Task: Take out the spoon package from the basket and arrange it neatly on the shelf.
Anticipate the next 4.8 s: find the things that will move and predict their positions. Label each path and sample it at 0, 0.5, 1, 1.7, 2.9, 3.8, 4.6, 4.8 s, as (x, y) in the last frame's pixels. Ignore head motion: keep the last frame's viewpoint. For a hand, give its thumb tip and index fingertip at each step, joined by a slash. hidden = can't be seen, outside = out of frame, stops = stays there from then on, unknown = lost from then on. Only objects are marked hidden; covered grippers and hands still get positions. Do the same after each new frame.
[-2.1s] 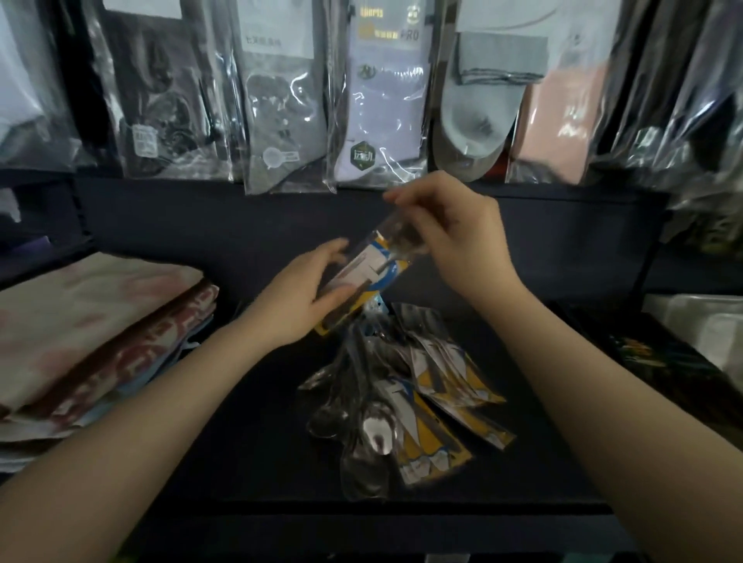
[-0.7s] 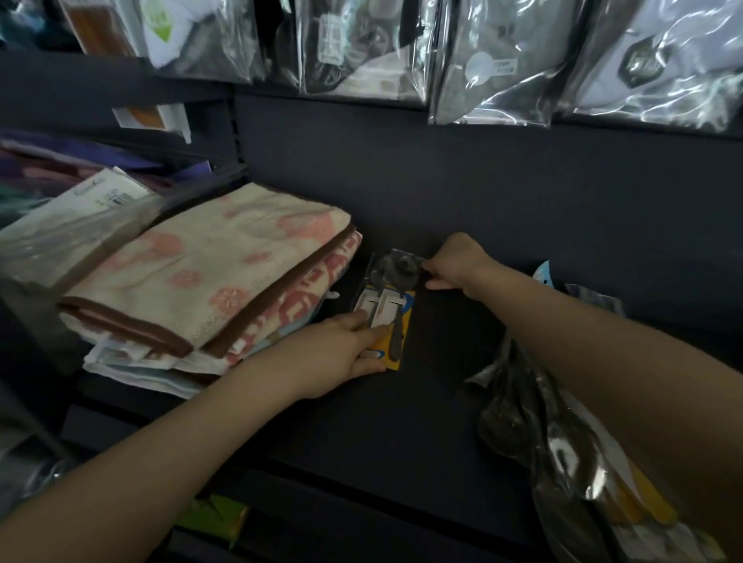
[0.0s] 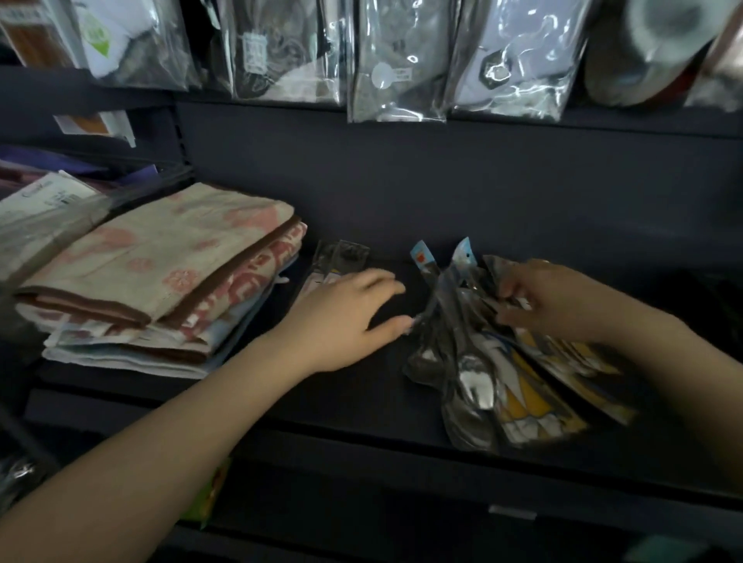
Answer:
small spoon in yellow card pack: hidden (530, 332) (538, 299) (363, 315) (354, 294) stops
small spoon in yellow card pack: hidden hidden hidden hidden hidden (576, 317) (376, 299) (376, 299)
left hand: (417, 313)/(411, 274) (484, 327)/(486, 321) (533, 261)/(544, 279) (372, 304)/(385, 290) (354, 337)/(354, 288) (537, 363)/(505, 297) (343, 335)/(356, 292) (353, 328)/(360, 298)
right hand: (492, 311)/(496, 292) (490, 337)/(543, 348) (579, 310)/(587, 320) (398, 231)/(393, 228) (429, 221)/(425, 229) (555, 272)/(558, 275) (394, 269)/(395, 268) (376, 266)/(386, 267)

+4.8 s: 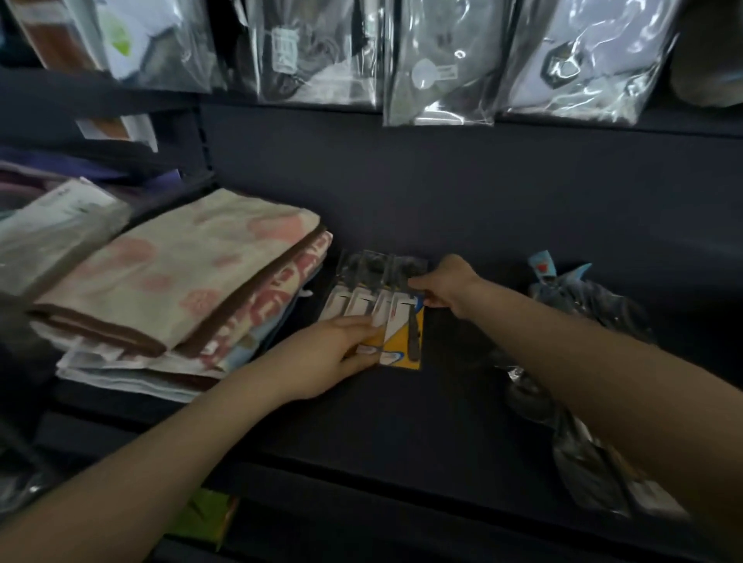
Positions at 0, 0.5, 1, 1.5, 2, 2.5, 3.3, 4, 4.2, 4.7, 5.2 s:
small spoon in yellow card pack: hidden hidden hidden hidden hidden (603, 347) (444, 320) (424, 321) stops
small spoon in yellow card pack: hidden hidden hidden (699, 402) outside (715, 368) (593, 315) (477, 319) (468, 326) (450, 328) (456, 328)
left hand: (381, 351)/(388, 317) (378, 354)/(384, 320) (388, 367)/(370, 330) (574, 336)/(574, 318) (663, 355)/(606, 289) (614, 303)/(591, 293) (441, 238)/(465, 238) (436, 265)/(444, 265) (419, 256)/(431, 243) (424, 373)/(435, 319) (439, 371)/(441, 310)
right hand: (404, 280)/(415, 281) (380, 370)/(391, 293) (384, 349)/(393, 291) (641, 358)/(661, 347) (726, 315)/(725, 305) (710, 325)/(701, 332) (584, 257)/(585, 267) (482, 281)/(479, 282) (477, 288)/(476, 289) (472, 302)/(477, 300) (504, 339)/(483, 336)

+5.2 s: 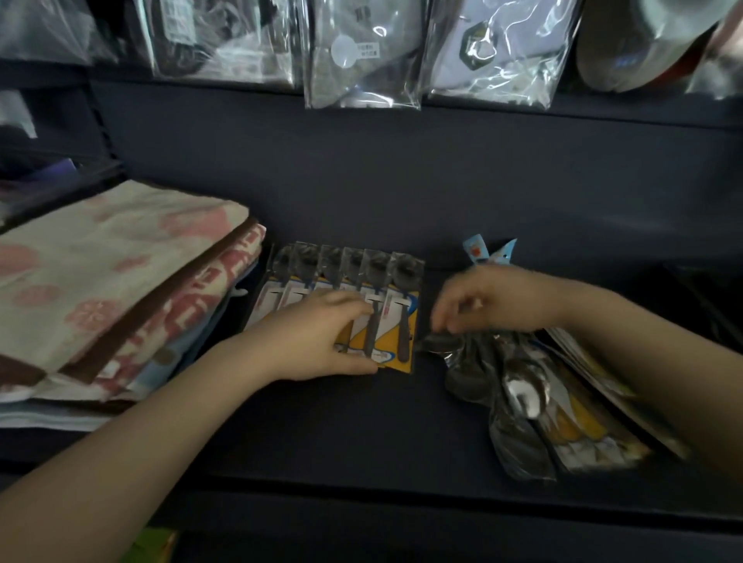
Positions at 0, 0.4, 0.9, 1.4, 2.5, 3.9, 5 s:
long spoon in clear sleeve with blue tag: hidden (458, 332) (502, 222) (319, 374) (241, 359) (228, 359) (228, 359)
long spoon in clear sleeve with blue tag: hidden hidden (485, 356) (472, 358) (270, 381) (235, 435) outside
long spoon in clear sleeve with blue tag: hidden hidden (505, 398) (505, 398) (505, 398) (505, 398) (404, 356)
left hand: (382, 363)/(383, 300) (408, 317)/(414, 301) (460, 284)/(471, 234) (317, 341)/(346, 356) (234, 400)/(261, 362) (331, 425)/(347, 357) (417, 350)/(432, 370)
right hand: (444, 324)/(425, 323) (440, 345)/(414, 326) (538, 167)/(538, 166) (459, 377)/(415, 362) (322, 298)/(321, 295) (490, 398)/(444, 406) (533, 393)/(477, 371)

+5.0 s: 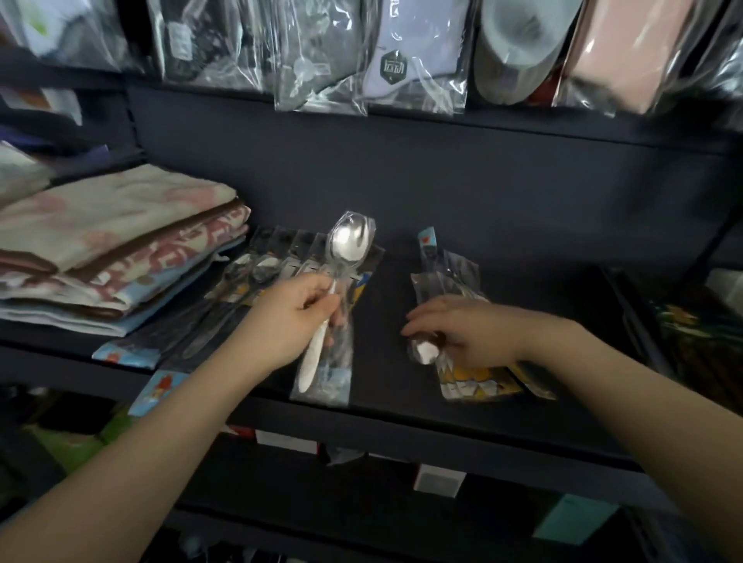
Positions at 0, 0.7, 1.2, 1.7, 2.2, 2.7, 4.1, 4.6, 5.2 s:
long spoon in clear sleeve with blue tag: (215, 329) (215, 329) (191, 305) (225, 311) stops
long spoon in clear sleeve with blue tag: (331, 304) (254, 312) (260, 317) (255, 317) (262, 314) (260, 301) stops
long spoon in clear sleeve with blue tag: (430, 302) (333, 225) (308, 308) (322, 326) (324, 334) (280, 324) (285, 317) stops
large spoon in yellow card pack: hidden hidden hidden hidden hidden hidden (418, 311) (327, 346) (324, 337)
small spoon in yellow card pack: hidden hidden hidden hidden hidden hidden hidden (441, 352) (411, 312)
left hand: (334, 295)/(344, 310) (250, 288)/(260, 269) (240, 329)/(259, 296) (222, 371)/(263, 301) (238, 363)/(265, 300) (272, 395)/(314, 343) (414, 293)/(399, 264) (331, 318)/(326, 294) (335, 323)/(331, 296)
right hand: (437, 346)/(397, 327) (345, 161)/(338, 148) (317, 258)/(320, 248) (311, 273)/(295, 268) (323, 266)/(318, 273) (362, 267)/(361, 268) (423, 215)/(443, 218) (421, 311)/(423, 294) (403, 238)/(408, 243)

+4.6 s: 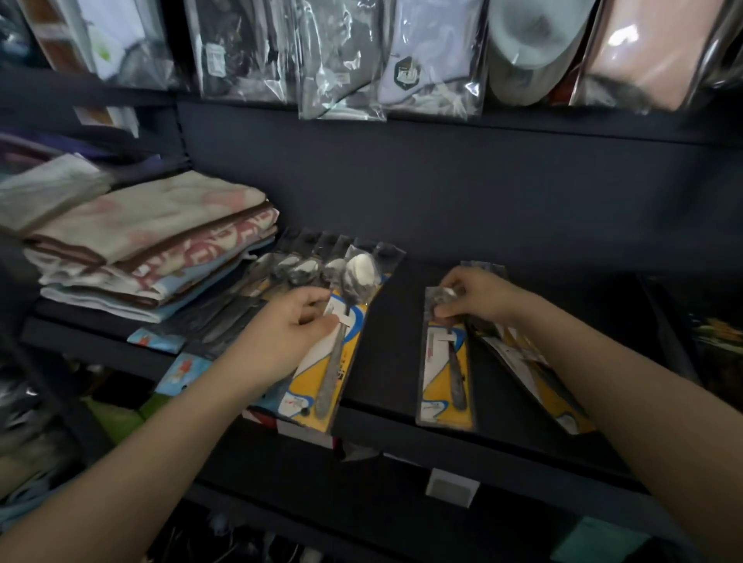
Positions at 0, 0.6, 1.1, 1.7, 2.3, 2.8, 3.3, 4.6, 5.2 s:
large spoon in yellow card pack: (334, 342) (330, 329) (311, 318) (297, 308) (295, 314) (308, 322) (305, 307) (325, 301) (325, 301)
small spoon in yellow card pack: (443, 354) (414, 314) (394, 291) (382, 292) (381, 288) (385, 278) stops
large spoon in yellow card pack: hidden hidden hidden hidden hidden hidden hidden (431, 334) (383, 333)
left hand: (338, 315)/(336, 292) (345, 321)/(345, 295) (330, 358)/(356, 308) (324, 371)/(360, 306) (327, 371)/(353, 302) (319, 365)/(348, 303) (286, 369)/(324, 303) (399, 343)/(398, 302) (384, 320)/(374, 320)
right hand: (433, 313)/(438, 297) (417, 241)/(421, 246) (410, 248)/(407, 246) (380, 290)/(383, 268) (380, 272)/(379, 262) (365, 276)/(365, 267) (369, 258)/(368, 272) (445, 271)/(448, 279) (440, 276)/(439, 275)

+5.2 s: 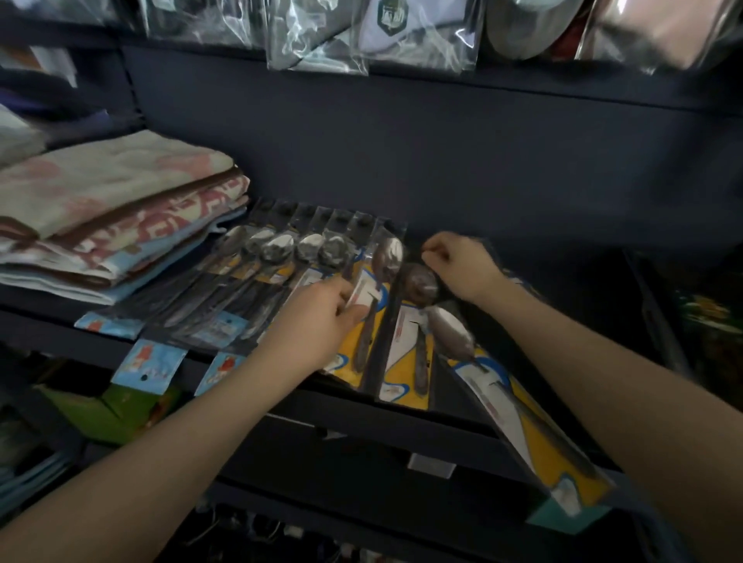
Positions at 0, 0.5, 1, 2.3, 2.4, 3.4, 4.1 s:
large spoon in yellow card pack: (366, 313) (340, 321) (339, 300) (332, 331) stops
large spoon in yellow card pack: (409, 342) (400, 329) (361, 316) (365, 344) (365, 344) (365, 344) (372, 336)
small spoon in yellow card pack: hidden hidden hidden hidden hidden (452, 245) (411, 251)
left hand: (367, 299)/(356, 299) (338, 304)/(321, 281) (353, 358)/(358, 323) (432, 292)/(431, 277) (422, 279)/(422, 270) (407, 240)/(414, 228) (393, 254)/(404, 249)
right hand: (426, 251)/(425, 250) (398, 244)/(397, 252) (397, 252)/(390, 253) (466, 182)/(464, 184) (469, 195)/(466, 203) (473, 233)/(468, 228) (429, 246)/(430, 244)

